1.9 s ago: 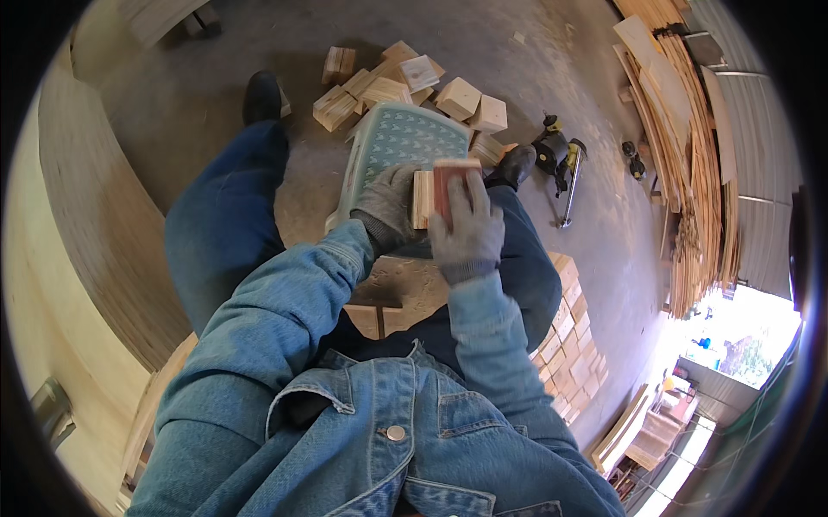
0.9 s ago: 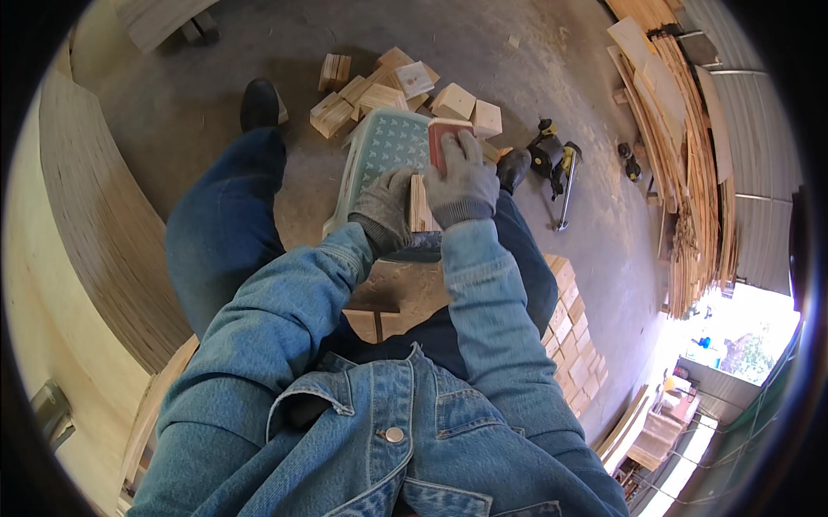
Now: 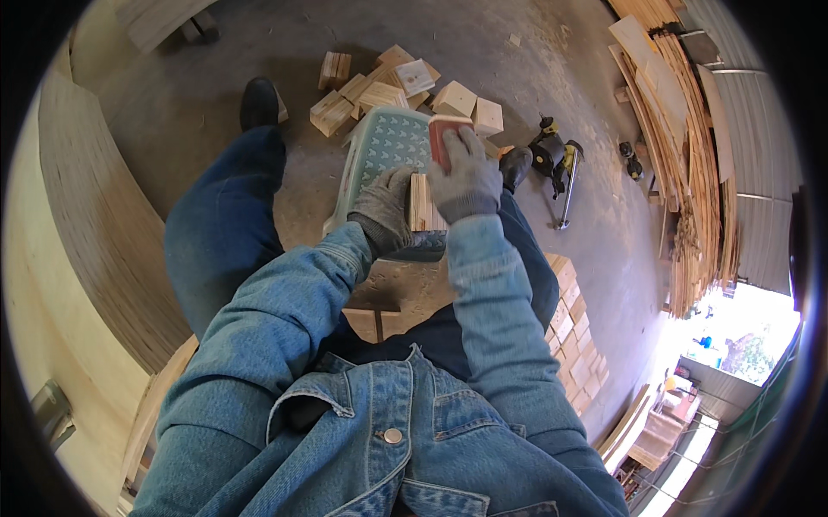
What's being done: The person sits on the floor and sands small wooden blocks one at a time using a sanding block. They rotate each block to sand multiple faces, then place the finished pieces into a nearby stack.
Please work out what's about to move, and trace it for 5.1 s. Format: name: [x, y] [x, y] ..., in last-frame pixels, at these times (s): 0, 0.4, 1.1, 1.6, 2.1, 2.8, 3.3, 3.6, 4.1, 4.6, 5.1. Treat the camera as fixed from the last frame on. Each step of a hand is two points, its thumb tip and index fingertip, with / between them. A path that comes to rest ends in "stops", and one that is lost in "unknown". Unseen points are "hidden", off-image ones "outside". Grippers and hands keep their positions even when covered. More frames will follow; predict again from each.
red sanding block: [449, 143] [452, 211] [451, 134] [442, 233] [435, 160] [435, 138] [445, 249] [438, 170] [442, 227] [429, 147] [437, 244]
right hand: [436, 166]/[452, 135] [431, 236]/[449, 201] [437, 154]/[455, 125] [420, 261]/[439, 228] [415, 187]/[436, 154] [420, 159]/[436, 128] [425, 280]/[441, 245] [421, 200]/[436, 167] [424, 257]/[441, 221] [412, 176]/[430, 142] [421, 276]/[437, 240]

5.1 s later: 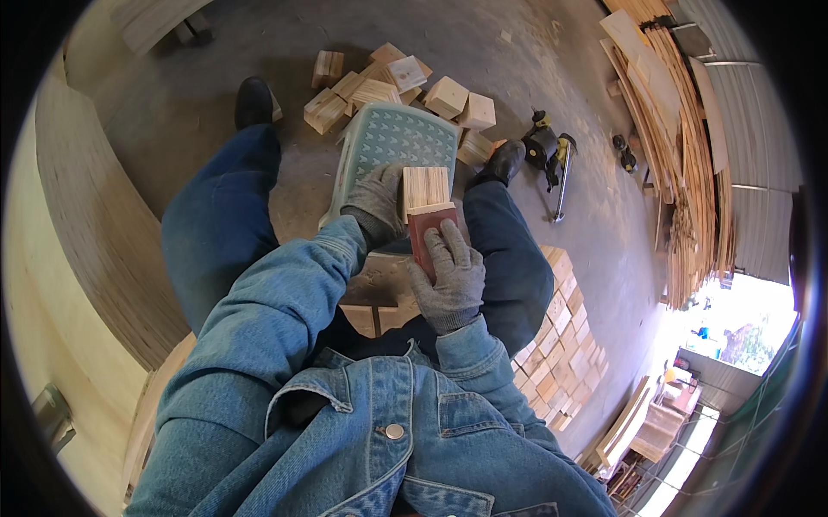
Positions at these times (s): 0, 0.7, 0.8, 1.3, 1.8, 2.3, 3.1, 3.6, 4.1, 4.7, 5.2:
layered wooden block: [426, 189] [423, 196] [424, 192] [420, 197] [419, 193] [417, 170] [419, 174] [418, 176] [418, 180] [429, 177] [415, 186]
red sanding block: [432, 237] [454, 180] [451, 227] [446, 153] [463, 219] [454, 210] [459, 204] [454, 152] [449, 168] [441, 221] [438, 121]
left hand: [415, 215]/[405, 169] [415, 218]/[405, 169] [412, 217]/[407, 170] [417, 222]/[406, 168] [424, 227]/[404, 168] [408, 210]/[400, 162] [407, 207]/[398, 143] [412, 205]/[404, 150] [415, 207]/[404, 151] [417, 207]/[407, 150] [424, 201]/[417, 157]
right hand: [417, 269]/[432, 233] [433, 207]/[450, 173] [431, 257]/[448, 221] [434, 180]/[445, 150] [457, 226]/[469, 204] [446, 225]/[462, 193] [436, 233]/[453, 200] [436, 180]/[452, 147] [435, 198]/[447, 164] [422, 253]/[435, 218] [420, 143]/[435, 114]

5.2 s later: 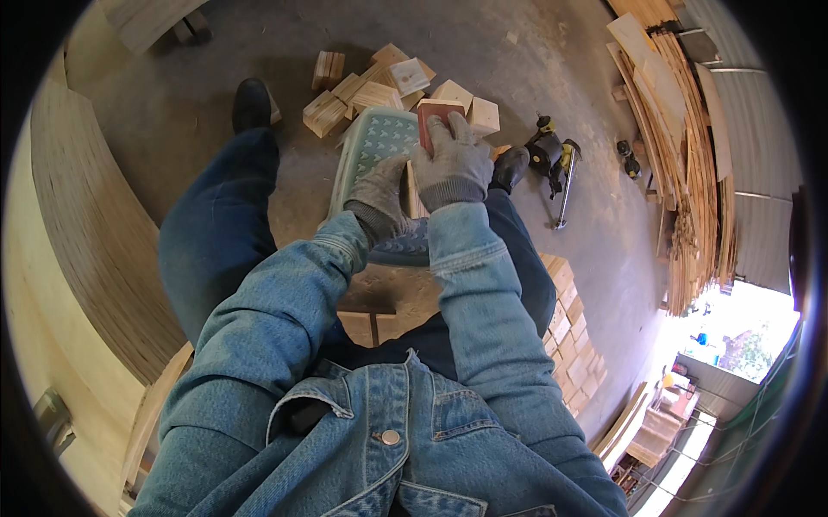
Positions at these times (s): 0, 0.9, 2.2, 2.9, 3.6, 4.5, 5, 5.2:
layered wooden block: [415, 194] [414, 192] [435, 186] [433, 180] [417, 189] [411, 192] [408, 193] [420, 195]
red sanding block: [440, 128] [440, 134] [454, 229] [453, 217] [445, 157] [427, 156] [432, 191] [433, 127]
right hand: [420, 151]/[436, 120] [420, 164]/[435, 133] [431, 262]/[446, 226] [432, 247]/[444, 211] [422, 189]/[439, 154] [411, 193]/[427, 155] [419, 223]/[430, 188] [422, 157]/[434, 123]

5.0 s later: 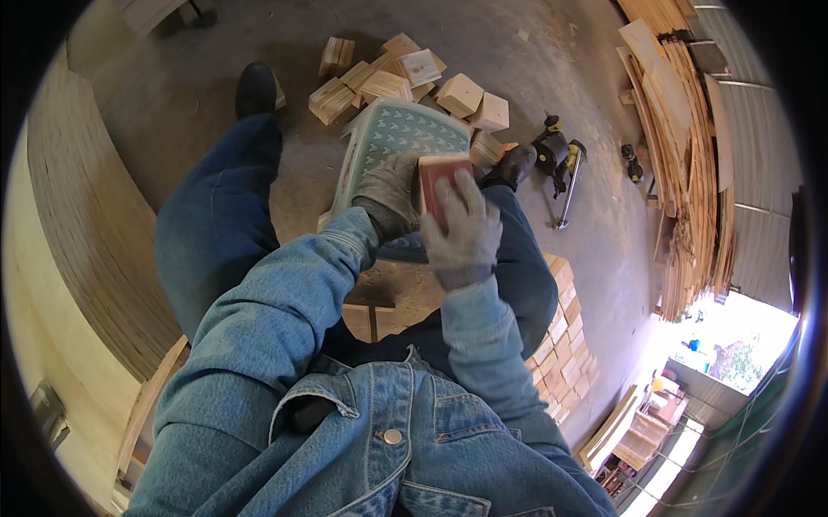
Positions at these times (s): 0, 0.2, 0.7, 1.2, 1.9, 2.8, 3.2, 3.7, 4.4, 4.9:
layered wooden block: [419, 187] [431, 190] [445, 182] [435, 188] [432, 187] [439, 181] [446, 183] [442, 183] stops
red sanding block: [446, 187] [451, 122] [465, 226] [459, 130] [463, 154] [475, 202] [474, 221] [463, 230] [463, 231] [474, 226]
left hand: [436, 207]/[430, 161] [432, 205]/[426, 160] [432, 206]/[428, 161] [433, 206]/[428, 162] [432, 205]/[429, 161] [425, 209]/[425, 152] [435, 219]/[445, 177] [438, 216]/[436, 202] [439, 210]/[433, 193] [397, 151]/[393, 137]
right hand: [431, 220]/[444, 184] [437, 152]/[452, 119] [443, 254]/[459, 220] [444, 158]/[461, 127] [447, 184]/[461, 150] [464, 213]/[481, 183] [461, 231]/[479, 205] [452, 241]/[471, 215] [450, 242]/[470, 216] [459, 236]/[482, 214]

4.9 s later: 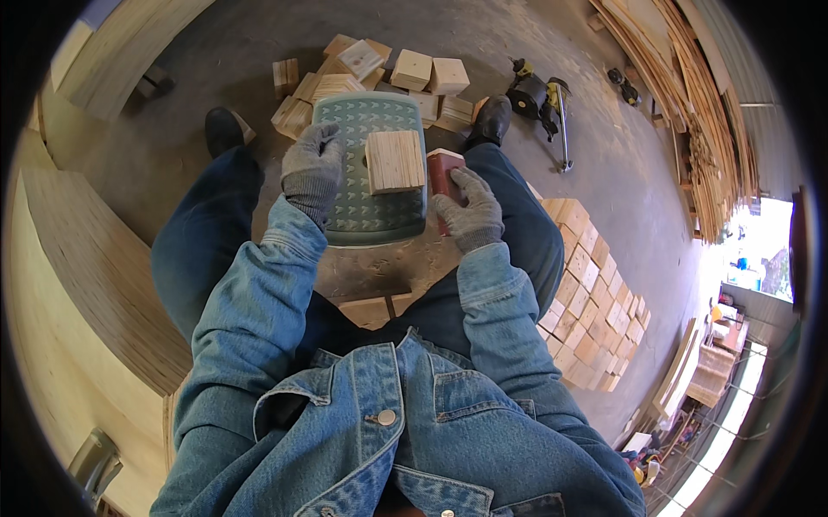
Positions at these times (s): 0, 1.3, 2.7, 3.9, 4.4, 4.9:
red sanding block: [448, 187] [434, 167] [439, 196] [429, 136] [452, 191] [428, 138]
left hand: [342, 141]/[337, 130] [397, 194]/[384, 141] [402, 191]/[384, 141] [403, 182]/[383, 137] [396, 190]/[380, 139] [398, 196]/[383, 146]
right hand: [435, 202]/[454, 173] [427, 202]/[436, 167] [426, 226]/[436, 188] [422, 168]/[427, 131] [441, 213]/[456, 177] [416, 170]/[423, 136]

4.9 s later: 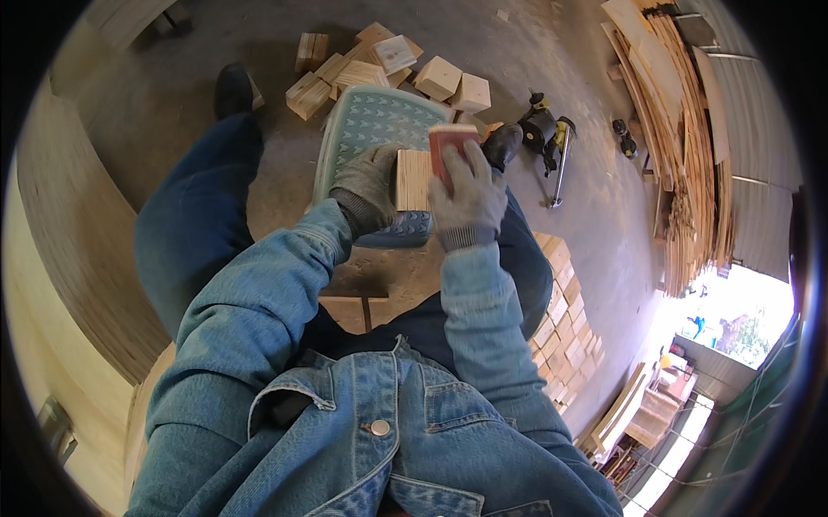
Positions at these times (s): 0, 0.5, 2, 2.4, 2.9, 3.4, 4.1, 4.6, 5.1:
red sanding block: [454, 155] [471, 218] [458, 132] [451, 197] [433, 126] [429, 228] [434, 187] [440, 145] [432, 225]
right hand: [434, 184]/[449, 152] [448, 237]/[465, 207] [442, 159]/[455, 129] [429, 225]/[446, 190] [417, 156]/[430, 124] [413, 259]/[424, 224] [416, 215]/[429, 181] [422, 174]/[434, 142] [413, 254]/[424, 219]

